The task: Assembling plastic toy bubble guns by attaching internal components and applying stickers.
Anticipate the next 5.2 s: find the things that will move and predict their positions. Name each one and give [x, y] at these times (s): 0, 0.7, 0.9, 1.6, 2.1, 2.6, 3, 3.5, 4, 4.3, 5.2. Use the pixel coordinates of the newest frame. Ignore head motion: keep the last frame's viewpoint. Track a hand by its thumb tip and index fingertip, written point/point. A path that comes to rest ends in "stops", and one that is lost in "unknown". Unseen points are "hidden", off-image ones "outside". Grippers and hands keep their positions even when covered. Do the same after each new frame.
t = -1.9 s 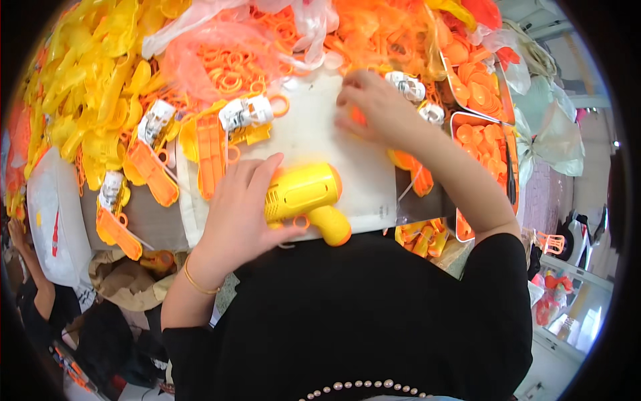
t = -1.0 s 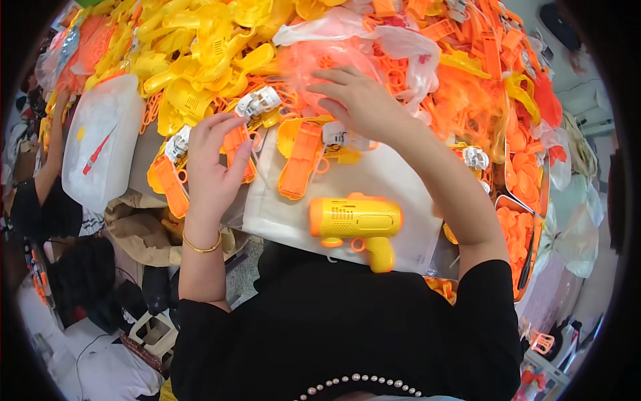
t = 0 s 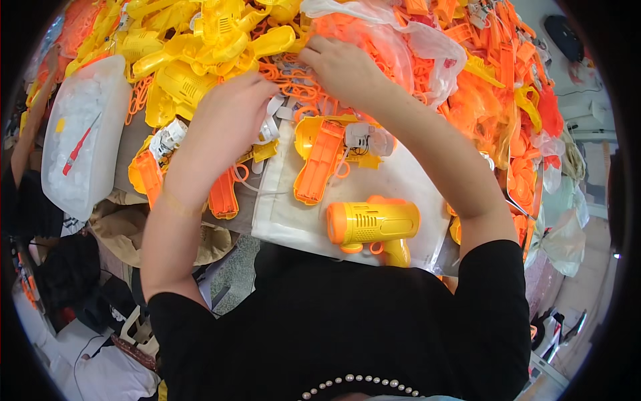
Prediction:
stack of oval stickers: hidden hidden [309, 80] [403, 101] [414, 160] [424, 152] [419, 155] [428, 175] [425, 155] [427, 158] [433, 163]
orange oval sticker frame: hidden [268, 74] [275, 78] [374, 111] [413, 160] [430, 180] [423, 181] [424, 151] [428, 160] [427, 168] [431, 168]
left hand: [261, 108]/[272, 96] [257, 95]/[255, 86] [271, 95]/[269, 78] [352, 110]/[362, 99] [394, 141]/[401, 145] [403, 149]/[415, 170] [406, 164]/[410, 166] [399, 150]/[397, 145] [407, 160]/[406, 152] [409, 161]/[410, 152] [412, 160]/[414, 153]
right hand: [316, 74]/[305, 64] [318, 73]/[315, 66] [332, 84]/[324, 76] [424, 100]/[410, 84] [431, 159]/[432, 153] [446, 171]/[441, 168] [443, 178]/[441, 173] [439, 168]/[435, 160] [434, 155]/[432, 147] [439, 154]/[435, 149] [444, 156]/[436, 141]

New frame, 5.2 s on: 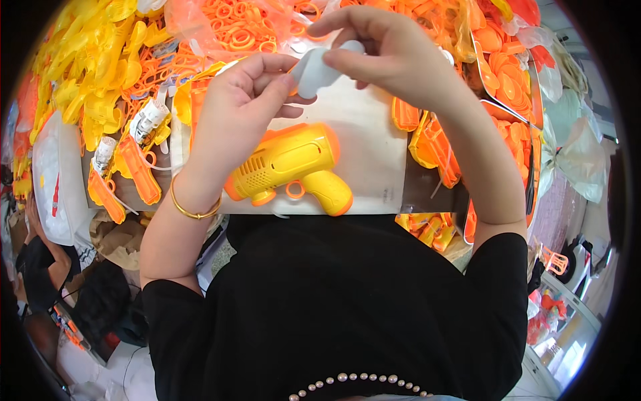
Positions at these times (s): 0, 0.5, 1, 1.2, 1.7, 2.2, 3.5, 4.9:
stack of oval stickers: [322, 68] [325, 65] [322, 72] [321, 74] [317, 41] [298, 45] [257, 56] [279, 18]
orange oval sticker frame: [299, 72] [301, 64] [306, 70] [305, 69] [324, 107] [313, 99] stops
orange oval sticker frame: hidden hidden hidden hidden hidden hidden [233, 72] [310, 65]
left hand: [289, 75]/[300, 67] [288, 70]/[302, 65] [284, 74]/[313, 62] [290, 80]/[314, 65] [315, 99]/[307, 95] [178, 66]/[181, 56] [216, 74]/[251, 62] [160, 86]/[160, 75]
right hand: [329, 52]/[320, 41] [334, 45]/[335, 53] [334, 57]/[338, 58] [331, 64]/[325, 58] [334, 25]/[334, 30] [303, 32]/[306, 38] [257, 43]/[263, 42] [310, 1]/outside

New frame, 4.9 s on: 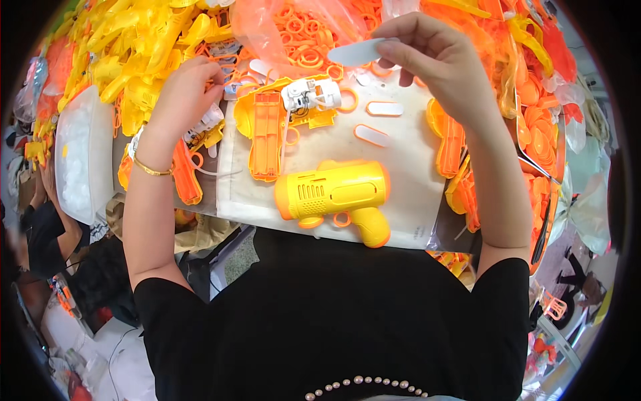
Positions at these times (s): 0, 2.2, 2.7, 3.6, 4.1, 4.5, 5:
stack of oval stickers: [358, 52] [348, 74] [349, 94] [426, 73] [385, 81] [320, 70] [341, 118]
orange oval sticker frame: hidden hidden [330, 89] [410, 131] [398, 133] stops
orange oval sticker frame: hidden hidden hidden hidden hidden [211, 64] [331, 113]
left hand: [215, 85]/[216, 74] [225, 61]/[227, 52] [321, 90]/[335, 88] [396, 126]/[390, 119] [198, 81]/[201, 76] [210, 69]/[210, 62] [321, 83]/[343, 82]
right hand: [391, 44]/[380, 36] [369, 67]/[361, 58] [359, 86]/[355, 77] [440, 64]/[432, 57] [404, 69]/[403, 64] [341, 62]/[340, 57] [353, 93]/[343, 80]

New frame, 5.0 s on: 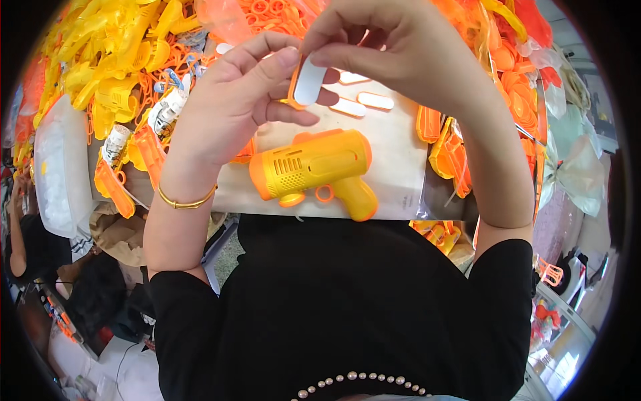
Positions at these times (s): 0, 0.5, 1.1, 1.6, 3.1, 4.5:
assembled yellow bubble gun: [314, 163] [314, 163] [314, 163] [311, 157] [353, 200] [369, 182]
stack of oval stickers: [311, 78] [326, 89] [323, 160] [351, 157] hidden hidden
orange oval sticker frame: [348, 106] [348, 106] [348, 106] [348, 106] [348, 106] [383, 166]
orange oval sticker frame: [299, 80] [325, 88] [325, 161] [351, 157] hidden hidden
left hand: [286, 48]/[310, 49] [308, 78]/[326, 64] [282, 151]/[312, 163] [344, 206]/[343, 166] [312, 197]/[322, 171] [356, 196]/[357, 152]
right hand: [319, 51]/[309, 41] [340, 65]/[340, 58] [365, 165]/[354, 155] [374, 161]/[370, 158] [350, 234]/[333, 158] [392, 178]/[393, 164]

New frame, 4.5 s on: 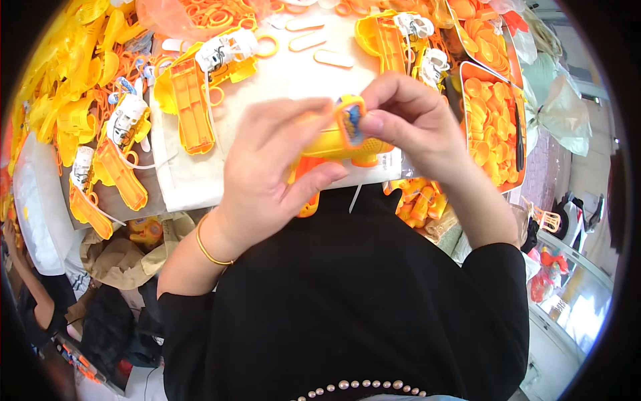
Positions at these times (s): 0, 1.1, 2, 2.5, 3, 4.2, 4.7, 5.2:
assembled yellow bubble gun: [339, 143] [342, 137] [322, 172] [439, 223] hidden hidden hidden hidden
orange oval sticker frame: [351, 122] [332, 144] [327, 192] [435, 225] hidden hidden hidden hidden
left hand: [326, 160]/[316, 110] [320, 154]/[311, 116] [313, 185]/[300, 132] [364, 155]/[388, 136] [345, 122]/[360, 104] [139, 139]/[104, 125] [31, 200]/[29, 203] [192, 141]/[194, 105]
right hand: [361, 130]/[359, 116] [349, 148]/[343, 108] [343, 200]/[320, 140] [434, 241]/[450, 218] [424, 76]/[423, 68] [270, 167]/[253, 166] [255, 127]/[244, 124] [234, 116]/[209, 106]

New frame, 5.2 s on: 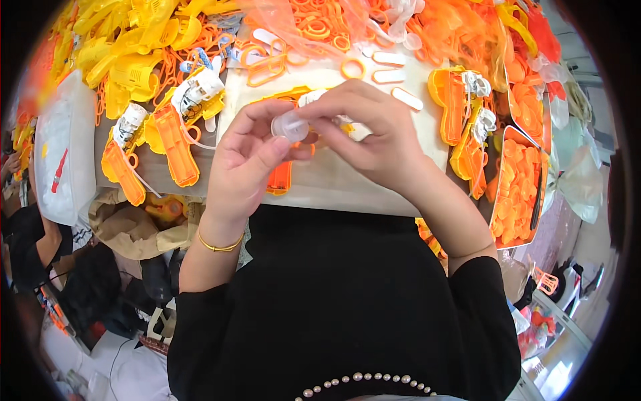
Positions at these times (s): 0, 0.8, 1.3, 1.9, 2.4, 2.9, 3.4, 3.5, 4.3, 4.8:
clear plastic cap: [290, 126] [299, 142] [326, 134] [335, 125] [339, 135] stops
left hand: [280, 138]/[286, 103] [295, 151]/[300, 118] [299, 142]/[309, 120] [328, 132]/[329, 125] [327, 143]/[336, 100] [321, 139]/[334, 90] [323, 141]/[330, 96] [324, 142]/[329, 98] [307, 160]/[313, 134] [305, 157]/[320, 134]
right hand: [324, 127]/[309, 111] [327, 151]/[319, 142] [325, 159]/[323, 119] [345, 130]/[356, 118] [353, 131]/[355, 128] [349, 146]/[353, 145] [355, 147]/[355, 143] [355, 148]/[356, 144] [350, 159]/[352, 159] [361, 136]/[365, 130]

